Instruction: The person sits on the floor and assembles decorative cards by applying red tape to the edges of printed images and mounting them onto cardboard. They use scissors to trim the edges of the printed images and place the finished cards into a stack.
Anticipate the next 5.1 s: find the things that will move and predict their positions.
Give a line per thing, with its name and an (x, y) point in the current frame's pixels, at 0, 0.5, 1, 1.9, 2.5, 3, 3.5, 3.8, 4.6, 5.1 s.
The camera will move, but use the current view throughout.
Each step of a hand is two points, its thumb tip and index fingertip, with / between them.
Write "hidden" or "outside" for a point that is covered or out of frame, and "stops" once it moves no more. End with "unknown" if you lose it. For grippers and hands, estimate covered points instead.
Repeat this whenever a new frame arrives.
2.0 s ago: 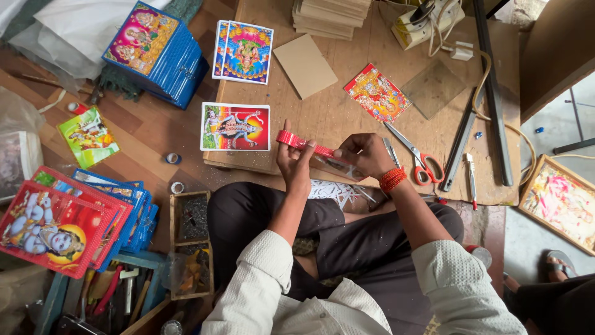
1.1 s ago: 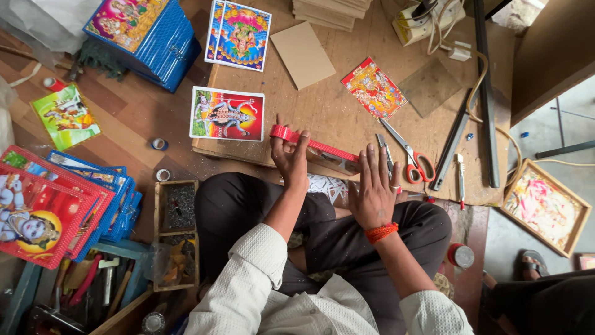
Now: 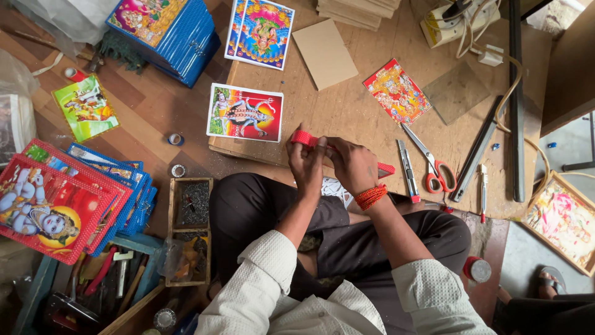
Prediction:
red tape roll: (302, 138) (301, 140) (299, 147) (300, 146) (305, 149) (308, 152) (323, 153) (328, 150) (324, 155) (318, 161)
red-bordered temple deity card: (383, 170) (354, 167) (355, 172) (330, 154) (366, 196) (368, 202) (358, 204) (360, 203) (359, 206) (358, 209)
left hand: (324, 138)/(305, 122) (326, 142)/(302, 123) (323, 150)/(299, 129) (312, 132)/(301, 122) (347, 160)/(313, 134) (352, 168)/(305, 132) (355, 167)/(324, 132) (359, 165)/(331, 129) (355, 169)/(324, 134) (336, 169)/(318, 144)
right hand: (328, 151)/(327, 139) (385, 174)/(384, 163) (385, 185)/(392, 181) (339, 160)/(343, 153) (390, 186)/(392, 181) (394, 191)/(396, 185) (385, 203)/(387, 196) (402, 187)/(396, 187) (368, 187)/(363, 166) (350, 179)/(356, 184)

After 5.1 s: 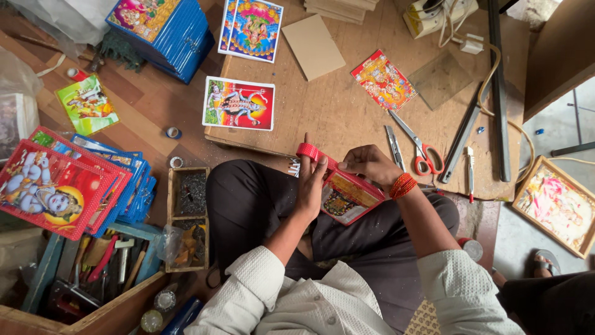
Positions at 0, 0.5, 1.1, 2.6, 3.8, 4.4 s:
red tape roll: (308, 151) (315, 150) (315, 149) (279, 157) (291, 161) (297, 163)
red-bordered temple deity card: (349, 196) (339, 190) (349, 195) (338, 194) (337, 190) (346, 209)
utility knife with red end: (394, 147) (394, 147) (394, 147) (371, 128) (377, 119) (377, 119)
left hand: (324, 157)/(308, 135) (340, 162)/(307, 139) (342, 165)/(304, 137) (333, 182)/(282, 145) (327, 179)/(290, 149) (320, 196)/(299, 151)
right hand: (340, 168)/(346, 173) (341, 183)/(343, 158) (396, 211)/(391, 193) (340, 174)/(333, 163) (350, 196)/(345, 178) (373, 223)/(368, 219)

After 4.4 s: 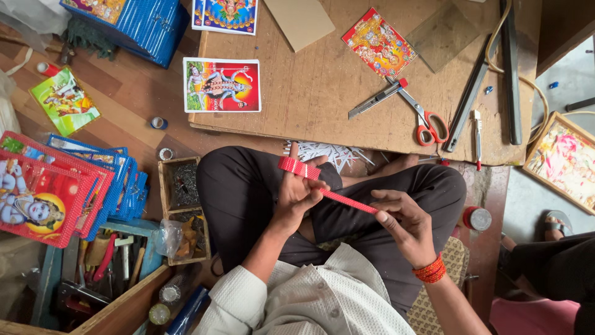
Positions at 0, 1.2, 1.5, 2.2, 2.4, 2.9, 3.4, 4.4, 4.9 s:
red tape roll: (291, 165) (296, 156) (274, 123) (267, 111) (269, 103) stops
red-bordered temple deity card: (350, 202) (335, 184) (354, 185) (387, 172) (387, 167) (330, 158) (315, 145) (366, 183) (300, 212)
left hand: (321, 192)/(295, 143) (326, 189)/(301, 138) (305, 138)/(288, 132) (284, 130)/(268, 107) (290, 126)/(275, 105) (343, 192)/(344, 133) (336, 167)/(320, 113) (300, 262)/(310, 173) (240, 230)/(304, 205)
right hand: (380, 214)/(375, 210) (354, 194)/(335, 176) (382, 172)/(382, 161) (448, 159)/(464, 147) (449, 160)/(462, 152) (370, 167)/(366, 163) (354, 176)/(356, 160) (304, 282)/(304, 176) (384, 218)/(395, 182)

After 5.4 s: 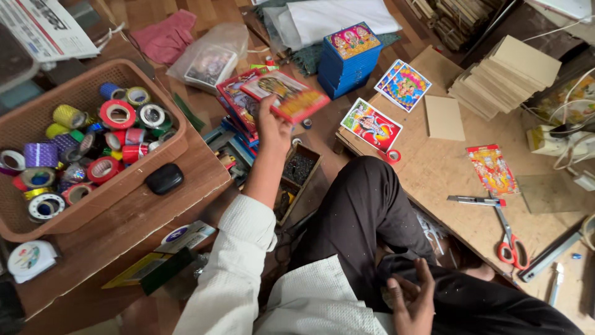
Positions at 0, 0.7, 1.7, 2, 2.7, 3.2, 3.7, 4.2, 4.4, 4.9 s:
red tape roll: (393, 156) (393, 156) (393, 156) (393, 156) (393, 156) (398, 151) (420, 125) stops
red-bordered temple deity card: (284, 96) (266, 89) stops
utility knife with red end: (476, 200) (476, 200) (476, 200) (476, 200) (465, 199) (488, 203) (507, 214) stops
orange-handled scissors: (508, 234) (508, 234) (508, 234) (508, 234) (508, 234) (499, 207) (511, 220) (517, 232) stops
cardboard backing piece: hidden hidden hidden hidden (534, 51) (534, 51) (534, 51) (533, 43) (536, 48) (456, 168)
left hand: (270, 93)/(275, 88) (322, 157)/(321, 151) (452, 143)/(453, 135) (459, 152)/(463, 137) (393, 137)/(396, 127) (406, 151)/(411, 137) (427, 127)/(429, 117) (405, 119)/(406, 108) (406, 114)/(406, 106) (421, 131)/(425, 123)
right hand: (391, 285)/(422, 266) (348, 237)/(357, 221) (437, 257)/(435, 249) (461, 255)/(463, 245) (482, 199)/(476, 189) (491, 209)/(494, 207) (511, 184)/(521, 177) (553, 56)/(557, 62) (556, 67)/(571, 67) (471, 202)/(473, 196)

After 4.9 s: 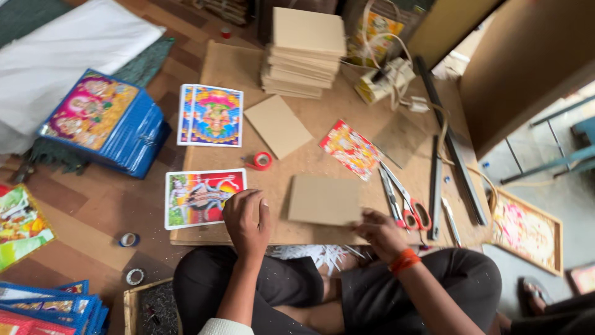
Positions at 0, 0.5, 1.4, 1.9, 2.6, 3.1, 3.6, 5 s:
cardboard backing piece: (324, 200) (326, 216) (330, 226) stops
clear glass pane: (403, 139) (403, 139) (403, 145) (405, 148) (403, 149) (327, 229) stops
left hand: (264, 201)/(262, 192) (307, 242)/(303, 222) (353, 245)/(350, 224) (357, 249)/(365, 239) (376, 298)/(379, 278) (299, 263)/(292, 241) (301, 255)/(297, 244) (304, 254)/(297, 249)
right hand: (359, 221)/(356, 208) (400, 158)/(401, 149) (397, 164)/(416, 153) (396, 169)/(415, 152) (399, 171)/(416, 149) (352, 256)/(344, 219) (357, 256)/(351, 239) (356, 253)/(356, 243)

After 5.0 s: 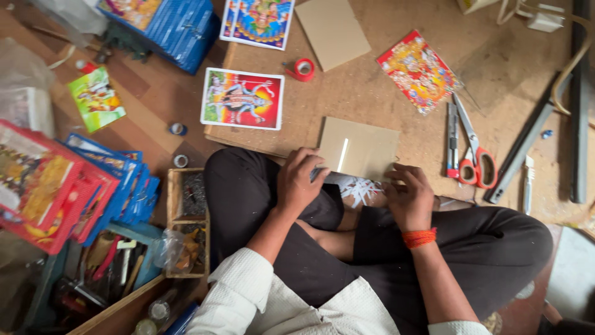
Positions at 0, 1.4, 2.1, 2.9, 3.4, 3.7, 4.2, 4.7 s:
bunch of red goddess prints: (243, 99) (226, 90) (222, 84) (277, 86) (425, 141) (438, 161) (402, 152) (398, 143)
stack of blue deity prints: hidden hidden (275, 101) (239, 105) stops
left hand: (327, 170)/(320, 162) (205, 107)/(195, 111) (189, 112)/(195, 113) (247, 115)/(239, 108) (385, 151)/(383, 140) (418, 171)/(419, 157) (372, 158)/(370, 154) (357, 154)/(349, 138)
right hand: (386, 184)/(389, 173) (464, 168)/(482, 153) (463, 166)/(479, 149) (455, 150)/(471, 133) (460, 149)/(467, 143) (472, 162)/(476, 152) (428, 158)/(431, 154) (416, 154)/(422, 150)

